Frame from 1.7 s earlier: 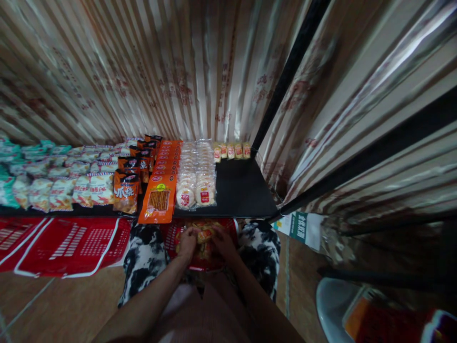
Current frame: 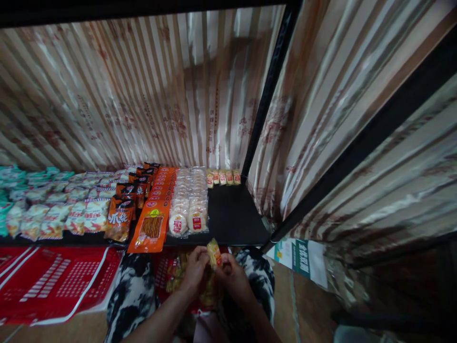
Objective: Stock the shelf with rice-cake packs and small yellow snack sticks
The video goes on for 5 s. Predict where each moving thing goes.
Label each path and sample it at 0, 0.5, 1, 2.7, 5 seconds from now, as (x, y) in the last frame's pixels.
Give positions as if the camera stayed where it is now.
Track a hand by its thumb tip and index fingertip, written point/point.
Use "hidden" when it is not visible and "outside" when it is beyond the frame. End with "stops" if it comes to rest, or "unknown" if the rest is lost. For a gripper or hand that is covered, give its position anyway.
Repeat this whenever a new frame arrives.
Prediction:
small yellow snack stick pack: (214, 253) (219, 245) (223, 219) hidden (216, 181)
left hand: (210, 255)/(211, 253) (215, 244)/(213, 247) (218, 226)/(219, 225) unknown
right hand: (216, 265)/(217, 260) (219, 254)/(218, 246) (222, 229)/(224, 223) unknown

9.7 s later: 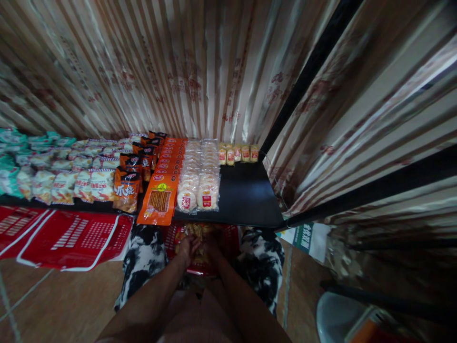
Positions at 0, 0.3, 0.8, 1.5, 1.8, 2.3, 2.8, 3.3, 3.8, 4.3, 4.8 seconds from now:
small yellow snack stick pack: hidden hidden hidden (220, 241) (226, 241) (237, 228) (240, 214) (243, 202) (244, 191) (246, 177) (244, 166)
left hand: (194, 239)/(194, 235) (196, 239)/(196, 235) (201, 238)/(201, 239) (218, 238)/(216, 235) (224, 240)/(223, 235) (232, 229)/(234, 221) (233, 218)/(235, 209) (238, 211)/(240, 199) (245, 202)/(243, 191) (246, 187)/(249, 180) (246, 176)/(248, 169)

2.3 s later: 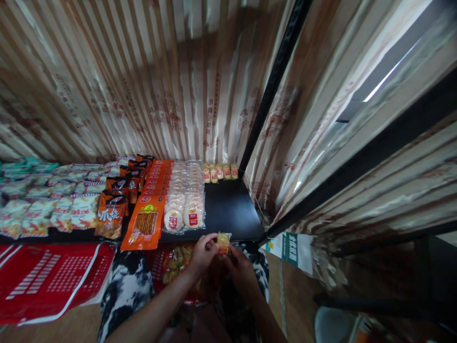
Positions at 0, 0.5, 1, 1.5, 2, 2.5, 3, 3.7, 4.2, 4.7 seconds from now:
small yellow snack stick pack: (223, 244) (224, 229) (227, 217) (227, 206) (228, 193) (226, 183) (225, 179) (222, 176) stops
left hand: (217, 245)/(219, 236) (218, 234)/(219, 224) (222, 227)/(223, 215) (228, 217)/(225, 206) (229, 202)/(230, 195) (228, 192)/(229, 185) (227, 188)/(229, 182) stops
right hand: (226, 255)/(223, 245) (228, 236)/(228, 227) (229, 226)/(230, 215) (229, 218)/(231, 204) (229, 203)/(232, 191) (226, 192)/(229, 182) (225, 188)/(228, 179) (225, 188)/(224, 178) (224, 188)/(222, 180) (224, 188)/(221, 180)

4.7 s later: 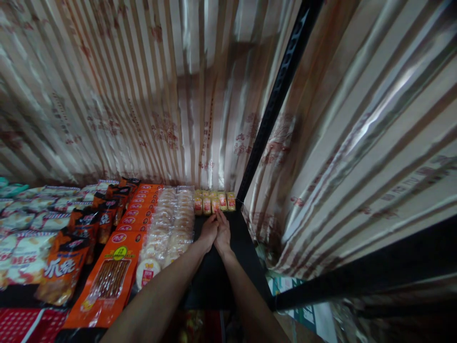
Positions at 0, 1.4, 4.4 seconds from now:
left hand: (218, 225)/(220, 215) (209, 295)/(217, 285) unknown
right hand: (217, 223)/(214, 212) (210, 290)/(203, 273) (185, 332)/(181, 329)

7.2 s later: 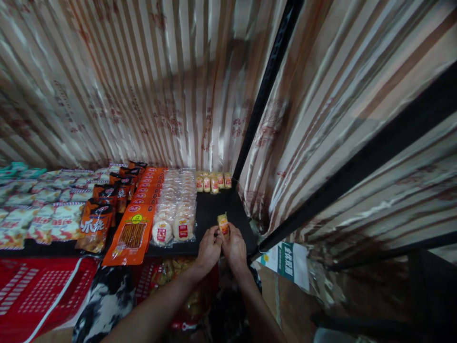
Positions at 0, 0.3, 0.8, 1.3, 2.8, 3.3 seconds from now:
small yellow snack stick pack: (223, 225) (225, 219) (227, 204) (227, 193) (223, 185) (223, 184)
left hand: (218, 237)/(219, 228) (221, 227)/(222, 221) (224, 214)/(226, 211) (225, 204)/(227, 200) unknown
right hand: (222, 231)/(226, 224) (225, 226)/(226, 217) (227, 212)/(228, 203) (228, 201)/(230, 194) (225, 194)/(225, 186) (224, 197)/(222, 187)

